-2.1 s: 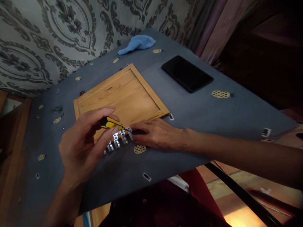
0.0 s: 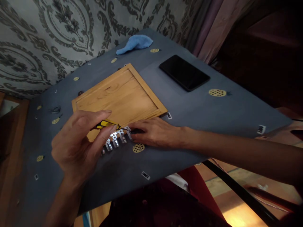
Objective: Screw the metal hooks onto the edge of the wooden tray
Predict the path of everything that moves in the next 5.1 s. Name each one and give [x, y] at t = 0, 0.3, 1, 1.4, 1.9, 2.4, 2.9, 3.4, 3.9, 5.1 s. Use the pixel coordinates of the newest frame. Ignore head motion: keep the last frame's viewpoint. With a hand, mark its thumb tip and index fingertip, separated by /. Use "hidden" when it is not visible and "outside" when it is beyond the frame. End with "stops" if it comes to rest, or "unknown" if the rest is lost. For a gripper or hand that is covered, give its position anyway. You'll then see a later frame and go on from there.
yellow and black screwdriver: [107, 124] [109, 121] [112, 125] [111, 124] [115, 128] [107, 122] [110, 122] [115, 126] [116, 128] [106, 123]
left hand: [112, 124]/[113, 111] [111, 124]/[112, 108] [114, 126]/[119, 112] [116, 127]/[120, 112] [118, 130]/[122, 113] [112, 126]/[111, 108] [112, 124]/[115, 107] [113, 128]/[119, 113] [116, 130]/[122, 114] [104, 127]/[109, 111]

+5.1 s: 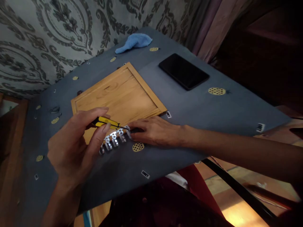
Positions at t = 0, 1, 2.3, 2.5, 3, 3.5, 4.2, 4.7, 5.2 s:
left hand: [103, 126]/[107, 110] [107, 123]/[108, 105] [109, 121]/[109, 108] [108, 121]/[110, 106] [111, 122]/[116, 109] [111, 123]/[117, 110] [112, 123]/[115, 111] [99, 120]/[98, 104] [106, 120]/[111, 106]

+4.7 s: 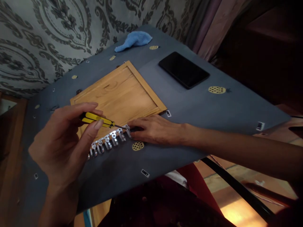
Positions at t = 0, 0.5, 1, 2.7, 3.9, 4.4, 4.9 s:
yellow and black screwdriver: [98, 120] [104, 118] [107, 120] [110, 122] [108, 122] [110, 123] [102, 120]
left hand: [98, 119]/[96, 102] [105, 119]/[110, 104] [110, 120]/[110, 103] [108, 126]/[113, 110] [110, 123]/[113, 108] [106, 126]/[114, 113] [103, 122]/[104, 107]

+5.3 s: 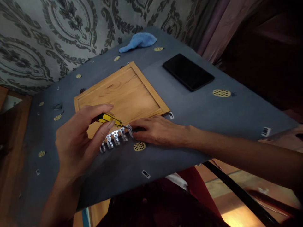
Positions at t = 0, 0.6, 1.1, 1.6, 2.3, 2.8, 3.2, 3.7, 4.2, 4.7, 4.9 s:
yellow and black screwdriver: [109, 119] [112, 121] [111, 120] [113, 121] [117, 125] [114, 122] [117, 125] [110, 122] [109, 119] [110, 120] [111, 122]
left hand: [109, 121]/[115, 107] [114, 122]/[115, 111] [113, 122]/[118, 108] [116, 123]/[121, 111] [115, 126]/[131, 115] [114, 123]/[125, 111] [118, 126]/[129, 116] [113, 122]/[122, 110] [110, 119]/[120, 110] [113, 119]/[121, 110] [115, 122]/[122, 110]

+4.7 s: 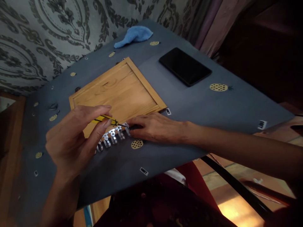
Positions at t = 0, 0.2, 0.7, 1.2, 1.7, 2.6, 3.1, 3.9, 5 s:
left hand: [107, 118]/[114, 108] [110, 121]/[115, 107] [109, 120]/[112, 106] [111, 122]/[115, 107] [111, 122]/[118, 104] [112, 123]/[117, 111] [112, 124]/[116, 111] [105, 118]/[109, 104] [112, 122]/[109, 105]
right hand: [132, 132]/[126, 131] [133, 133]/[126, 132] [132, 132]/[127, 132] [134, 134]/[131, 134] [134, 135]/[131, 135] [133, 134]/[128, 134] [133, 134]/[126, 132] [134, 134]/[130, 133] [132, 132]/[125, 129]

